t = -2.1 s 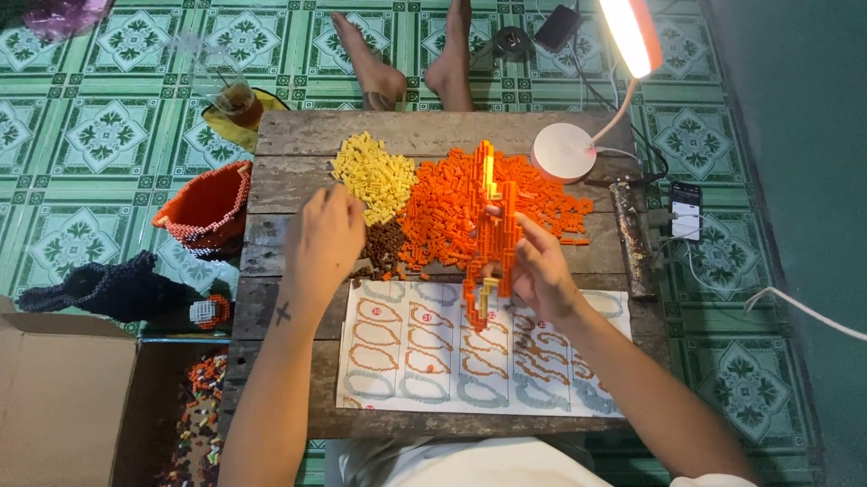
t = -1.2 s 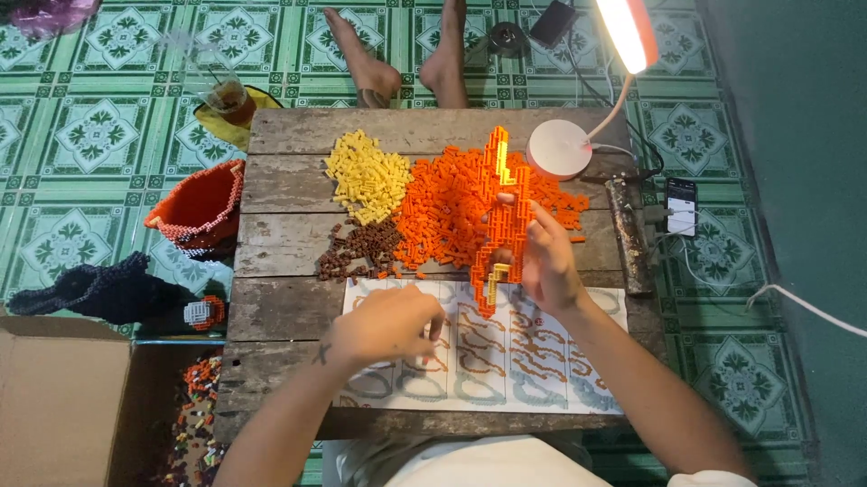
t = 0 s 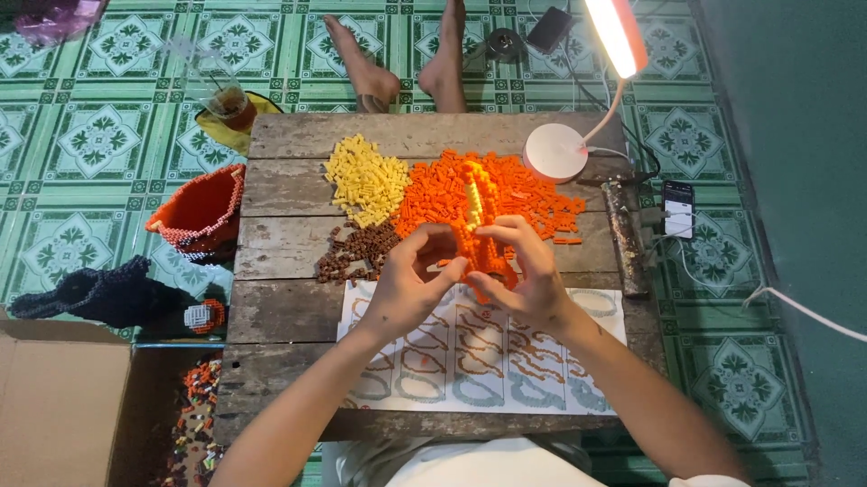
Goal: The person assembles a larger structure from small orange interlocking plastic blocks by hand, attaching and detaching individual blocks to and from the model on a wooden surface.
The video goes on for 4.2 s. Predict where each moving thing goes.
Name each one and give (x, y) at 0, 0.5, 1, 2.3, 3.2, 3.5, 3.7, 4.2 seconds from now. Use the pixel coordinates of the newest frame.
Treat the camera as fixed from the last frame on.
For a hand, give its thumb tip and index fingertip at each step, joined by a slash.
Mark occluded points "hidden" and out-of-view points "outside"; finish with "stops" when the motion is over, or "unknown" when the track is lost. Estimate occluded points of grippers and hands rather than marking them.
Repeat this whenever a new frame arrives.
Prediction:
large orange and yellow block structure: (478, 230) (474, 231) (474, 236) (489, 220) (508, 191) stops
left hand: (461, 261)/(459, 241) (469, 263)/(462, 249) (482, 271)/(470, 241) (474, 276)/(484, 254) (475, 264)/(471, 255) (479, 268)/(472, 258) (477, 267)/(469, 260) (467, 265)/(459, 246)
right hand: (466, 267)/(472, 226) (469, 270)/(465, 235) (473, 273)/(470, 238) (484, 250)/(490, 192) (491, 248)/(521, 181) (473, 263)/(479, 209) (472, 264)/(470, 217) (481, 256)/(482, 214)

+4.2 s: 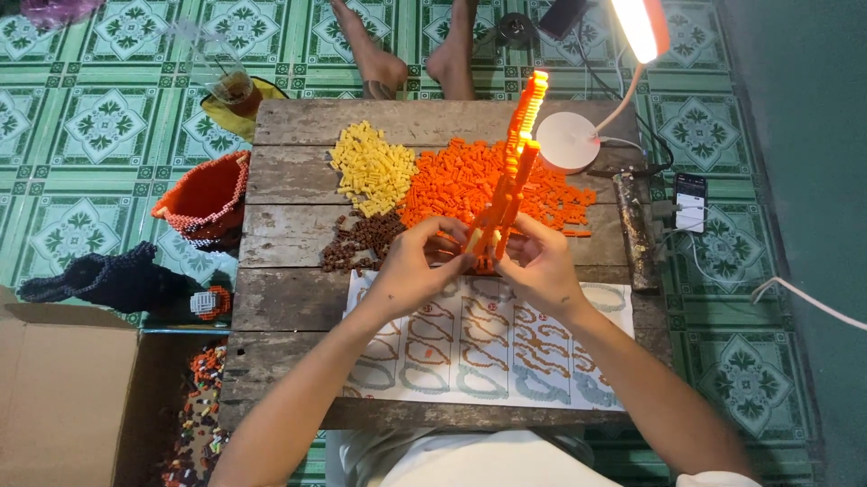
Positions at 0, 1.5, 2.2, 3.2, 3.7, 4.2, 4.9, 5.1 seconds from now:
large orange and yellow block structure: (508, 187) (504, 196) (555, 179) (307, 200) (310, 210) stops
small orange and yellow block section: hidden (436, 258) (479, 301) (472, 306) (459, 269) (467, 279) (464, 271) (463, 269)
left hand: (471, 261)/(464, 242) (439, 237)/(448, 221) (490, 279)/(485, 248) (291, 194)/(279, 171) (448, 243)/(455, 235) (465, 269)/(472, 264) (461, 266)/(467, 257) (460, 262)/(463, 254)
right hand: (486, 252)/(487, 209) (473, 274)/(471, 243) (524, 229)/(510, 224) (498, 279)/(485, 267) (480, 263)/(471, 258) (488, 258)/(477, 254) (481, 262)/(477, 253) (481, 264)/(480, 255)

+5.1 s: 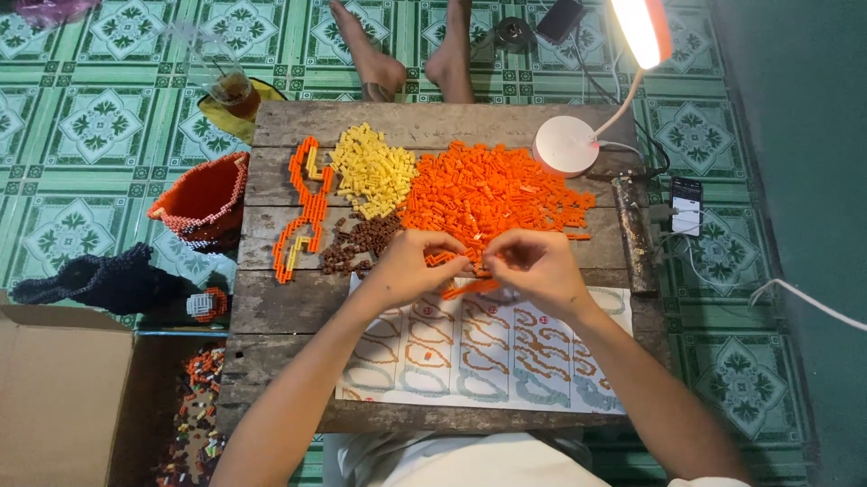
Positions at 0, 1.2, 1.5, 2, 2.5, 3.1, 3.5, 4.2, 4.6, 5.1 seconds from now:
small orange and yellow block section: (465, 272) (447, 258) (452, 262) (452, 260) (453, 259) (456, 251) (457, 257) (460, 260) stops
left hand: (462, 265)/(465, 257) (475, 252)/(463, 246) (475, 257)/(466, 255) (468, 259)/(456, 250) (479, 257)/(463, 260) (470, 250)/(458, 236) (472, 256)/(455, 249) (477, 245)/(463, 261) (474, 242)/(467, 259) (475, 246)/(469, 251)
right hand: (482, 267)/(481, 258) (480, 261)/(476, 253) (484, 259)/(480, 255) (484, 262)/(478, 250) (491, 261)/(482, 256) (486, 250)/(484, 240) (484, 256)/(484, 249) (483, 261)/(486, 251) (502, 234)/(495, 220) (486, 252)/(487, 242)

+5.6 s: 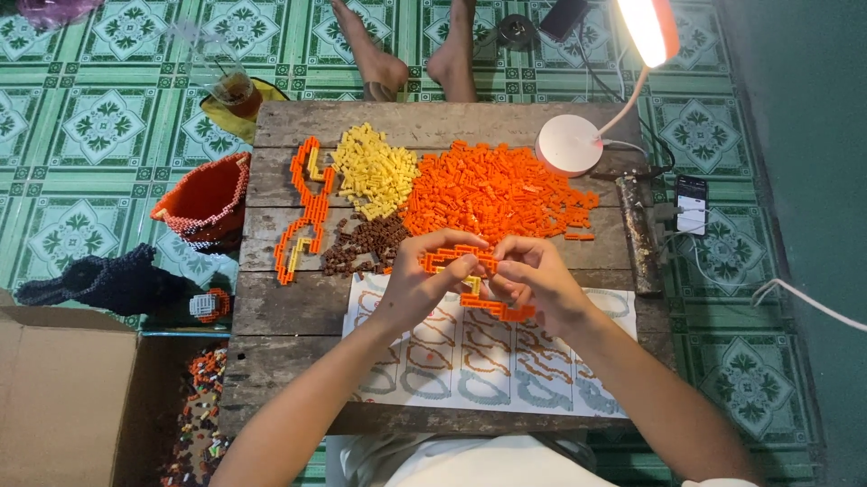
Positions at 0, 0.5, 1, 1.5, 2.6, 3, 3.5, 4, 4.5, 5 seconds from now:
small orange and yellow block section: (474, 279) (467, 274) (463, 274) (455, 263) (447, 285) (449, 291) (452, 292) (451, 291) (442, 254) (459, 257)
left hand: (475, 255)/(481, 244) (477, 258)/(479, 245) (478, 262)/(478, 248) (477, 255)/(474, 238) (486, 272)/(489, 269) (481, 273)/(488, 269) (479, 274)/(472, 277) (480, 276)/(471, 275) (474, 249)/(465, 238) (481, 248)/(475, 234)
right hand: (495, 262)/(495, 259) (485, 263)/(492, 258) (486, 272)/(490, 265) (498, 269)/(498, 262) (491, 273)/(500, 265) (484, 275)/(493, 268) (487, 275)/(494, 270) (488, 271)/(494, 268) (519, 225)/(502, 217) (482, 259)/(483, 247)

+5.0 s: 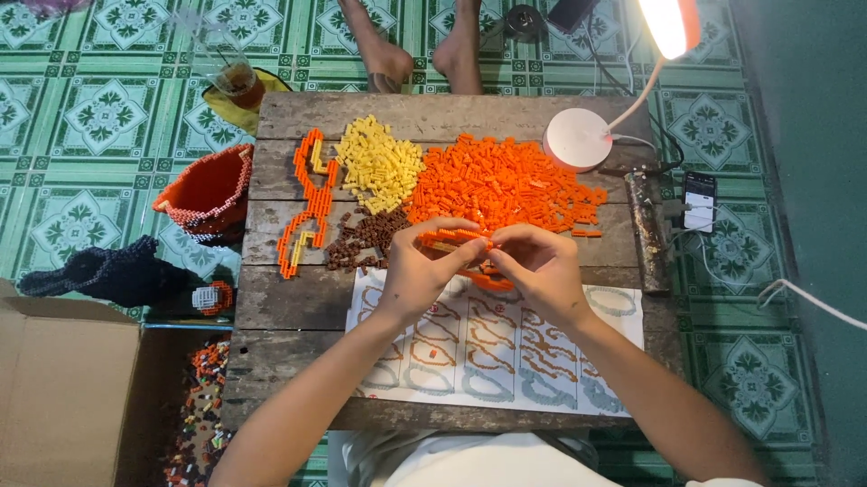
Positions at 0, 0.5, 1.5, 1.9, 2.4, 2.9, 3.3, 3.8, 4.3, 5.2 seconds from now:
small orange and yellow block section: (463, 253) (464, 254) (470, 252) (471, 252) (473, 252) (474, 250) (469, 248) (477, 249) stops
right hand: (487, 255)/(488, 243) (489, 254)/(500, 241) (494, 253)/(493, 249) (516, 224)/(502, 218) (493, 256)/(493, 245) (498, 244)/(491, 235) (507, 232)/(501, 216) (492, 247)/(492, 239) (492, 244)/(487, 234) (487, 250)/(484, 232)

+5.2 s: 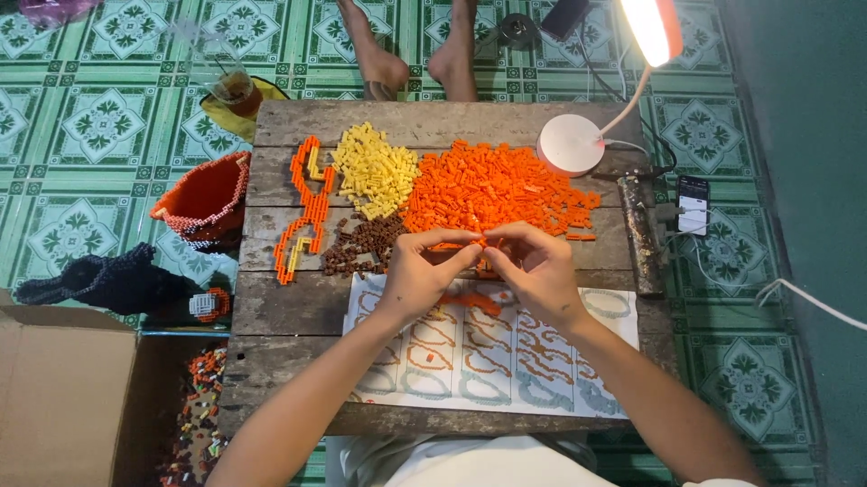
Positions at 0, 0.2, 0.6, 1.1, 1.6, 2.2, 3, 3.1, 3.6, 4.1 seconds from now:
right hand: (483, 254)/(480, 236) (483, 253)/(486, 240) (484, 251)/(490, 241) (501, 231)/(497, 225) (490, 244)/(492, 235) (500, 237)/(495, 221) (488, 242)/(486, 232) stops

